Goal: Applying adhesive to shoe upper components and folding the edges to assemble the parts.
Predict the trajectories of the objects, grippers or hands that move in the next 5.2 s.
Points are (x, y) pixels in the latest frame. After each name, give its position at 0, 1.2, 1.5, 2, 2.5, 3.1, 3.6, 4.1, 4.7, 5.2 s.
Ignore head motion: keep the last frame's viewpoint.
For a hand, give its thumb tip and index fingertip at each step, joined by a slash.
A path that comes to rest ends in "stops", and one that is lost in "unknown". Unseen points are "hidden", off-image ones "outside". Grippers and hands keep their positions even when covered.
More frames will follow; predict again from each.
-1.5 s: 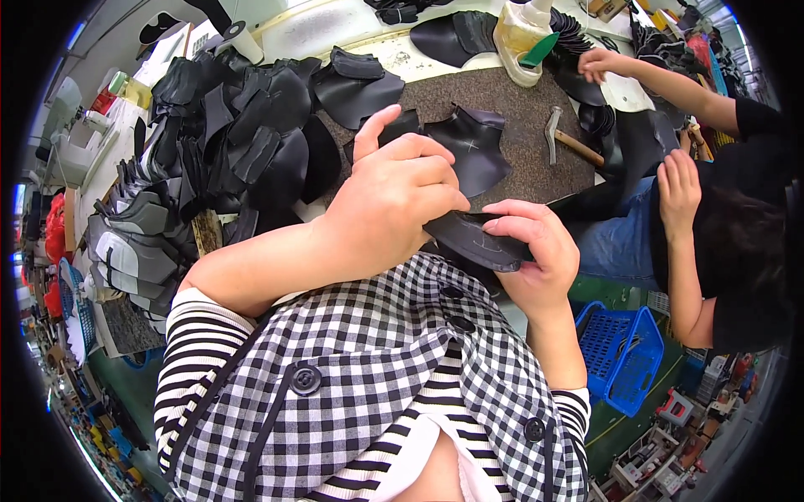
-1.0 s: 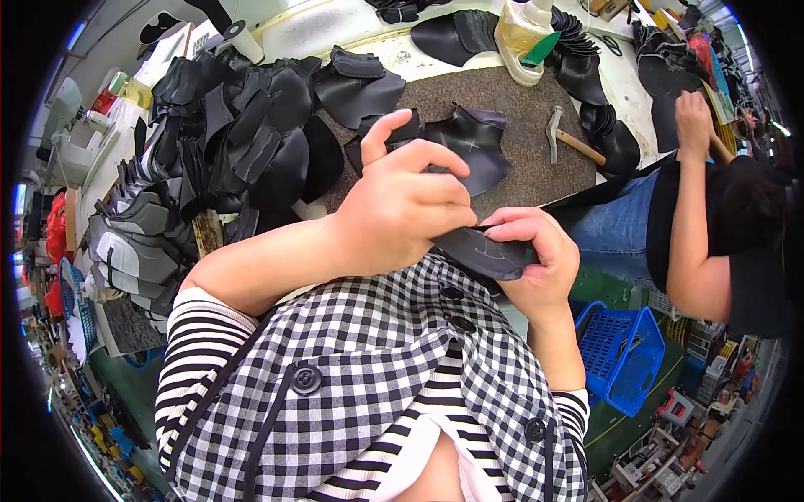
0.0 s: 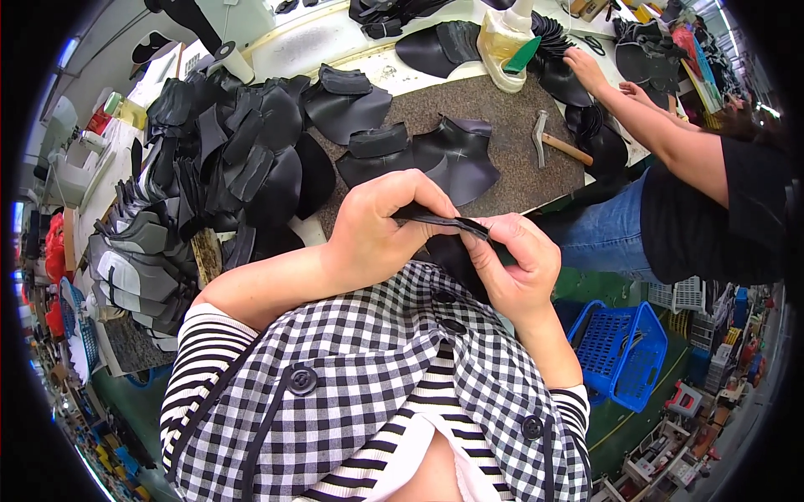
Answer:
black leather shoe upper piece: (452, 245) (441, 302) (441, 303) (472, 196) (444, 193) (443, 226) (444, 227) (452, 235) (449, 198) (474, 212)
left hand: (450, 229)/(445, 214) (391, 293)/(418, 274) (400, 292)/(425, 275) (438, 201)/(446, 165) (427, 200)/(437, 168) (430, 203)/(428, 195) (422, 202)/(433, 176) (420, 203)/(432, 176) (429, 191)/(434, 170) (425, 222)/(439, 201)
right hand: (464, 237)/(471, 223) (474, 305)/(464, 288) (463, 308)/(447, 280) (487, 182)/(511, 158) (452, 203)/(463, 176) (458, 211)/(459, 197) (468, 204)/(468, 176) (501, 176)/(474, 170) (486, 209)/(504, 189) (455, 219)/(451, 209)

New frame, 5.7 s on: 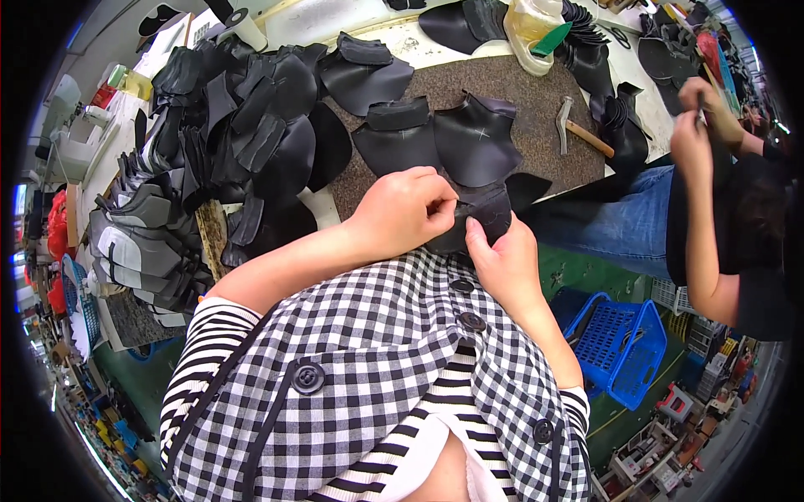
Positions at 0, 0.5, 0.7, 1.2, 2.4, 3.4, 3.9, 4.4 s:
black leather shoe upper piece: (482, 212) (474, 215) (454, 225) (481, 221) (481, 227) (474, 230) (483, 229) (468, 236)
left hand: (448, 205)/(451, 198) (451, 207)/(450, 204) (442, 207)/(441, 204) (458, 224)/(454, 217) (458, 227)/(462, 220) (463, 227)/(463, 221) (457, 223)/(454, 212) (453, 223)/(454, 223)
right hand: (470, 221)/(476, 212) (462, 227)/(470, 236) (459, 236)/(471, 249) (463, 229)/(461, 232) (470, 231)/(468, 230) (465, 233)/(464, 234) (477, 227)/(469, 232) (472, 226)/(465, 230)

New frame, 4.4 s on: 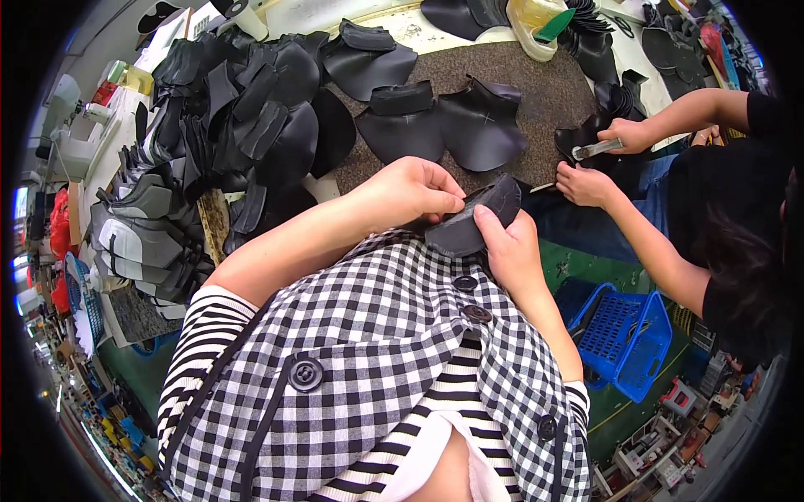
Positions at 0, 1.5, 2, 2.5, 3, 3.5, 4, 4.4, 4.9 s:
black leather shoe upper piece: (475, 218) (488, 218) (488, 226) (484, 238) (482, 245) (483, 239) (473, 261) (475, 184) (440, 180)
left hand: (459, 204)/(460, 205) (476, 210)/(477, 186) (463, 218)/(471, 201) (459, 235)/(466, 219) (460, 236)/(463, 225) (466, 230)/(477, 209) (433, 236)/(455, 233) (428, 190)/(429, 162) (433, 165)/(440, 160)
right hand: (479, 207)/(472, 212) (508, 214)/(507, 199) (509, 227)/(510, 210) (500, 239)/(506, 227) (495, 243)/(501, 229) (482, 238)/(509, 222) (489, 244)/(516, 233) (477, 152)/(482, 135) (470, 153)/(474, 162)

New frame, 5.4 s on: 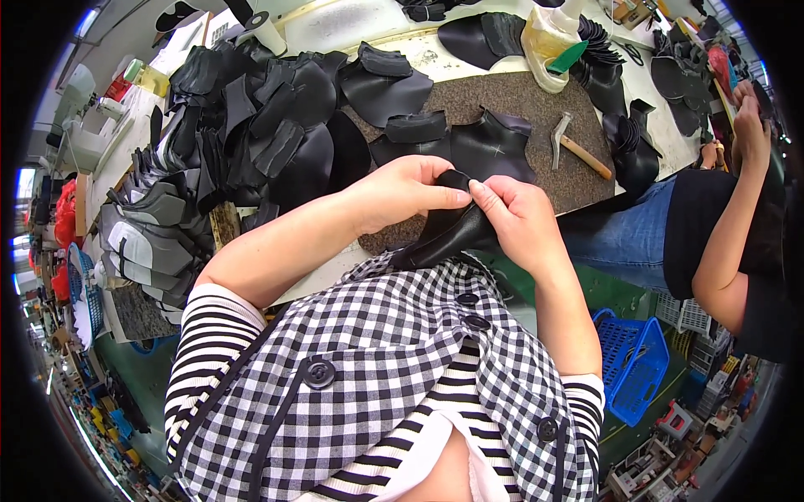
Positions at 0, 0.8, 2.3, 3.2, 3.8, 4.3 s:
black leather shoe upper piece: (450, 228) (441, 238) (471, 214) (454, 224) (452, 215) (462, 203)
left hand: (463, 206)/(473, 194) (472, 219)/(472, 215) (442, 200)/(486, 179) (439, 207)/(435, 189) (432, 193)/(426, 187) (431, 187)/(431, 172)
right hand: (476, 185)/(482, 200) (475, 205)/(481, 214) (502, 176)/(510, 151) (470, 207)/(473, 198) (470, 203)/(472, 192) (485, 188)/(485, 180)

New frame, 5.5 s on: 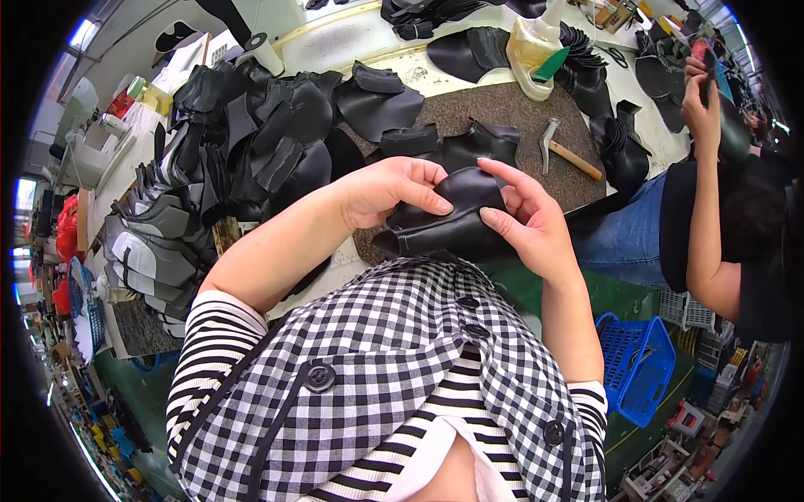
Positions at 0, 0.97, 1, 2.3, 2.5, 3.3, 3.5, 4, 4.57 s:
black leather shoe upper piece: (455, 220) (473, 209) (473, 208) (470, 234) (465, 239) (475, 229) (473, 222) (473, 226) (459, 244)
left hand: (445, 208)/(452, 192) (457, 220)/(467, 198) (459, 219)/(467, 195) (460, 219)/(462, 213) (458, 218)/(458, 211) (467, 207)/(467, 199) (464, 219)/(458, 200) (467, 217)/(464, 203) (448, 251)/(446, 234)
right hand: (479, 219)/(483, 162) (482, 205)/(477, 197) (481, 208)/(477, 203) (476, 228)/(488, 229) (479, 230)/(489, 231) (481, 217)/(489, 209) (482, 215)/(488, 212) (480, 209)/(484, 215) (474, 254)/(478, 241)

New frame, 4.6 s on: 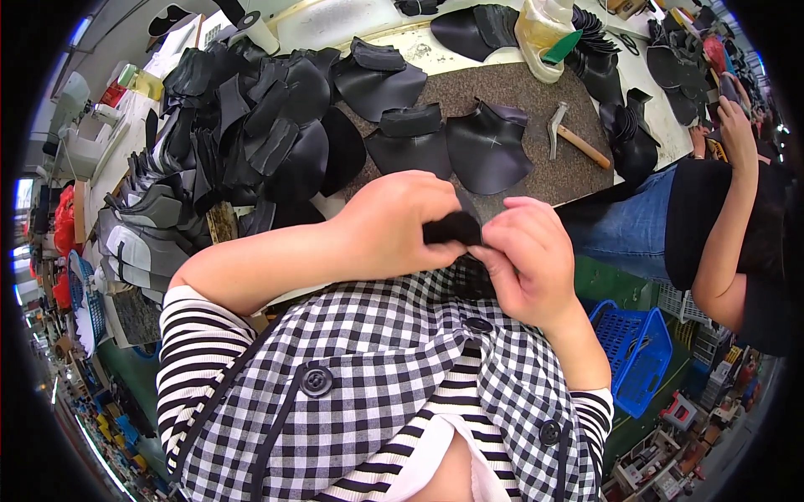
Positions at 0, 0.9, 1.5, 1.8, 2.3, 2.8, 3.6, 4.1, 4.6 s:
black leather shoe upper piece: (462, 236) (475, 272) (472, 230) (470, 227) (466, 181) (452, 194) (453, 209) (453, 203) (472, 218)
left hand: (451, 243)/(449, 225) (458, 246)/(451, 242) (431, 206)/(434, 203) (439, 197)/(446, 191) (437, 169)/(465, 133) (431, 171)/(428, 157) (435, 191)/(434, 178) (429, 172)/(428, 168) (441, 194)/(445, 193)
right hand: (479, 247)/(483, 235) (498, 266)/(487, 246) (490, 217)/(503, 203) (472, 207)/(482, 192) (479, 140)/(484, 127) (470, 175)/(475, 161) (479, 194)/(486, 187) (478, 185)/(489, 170) (493, 198)/(505, 194)

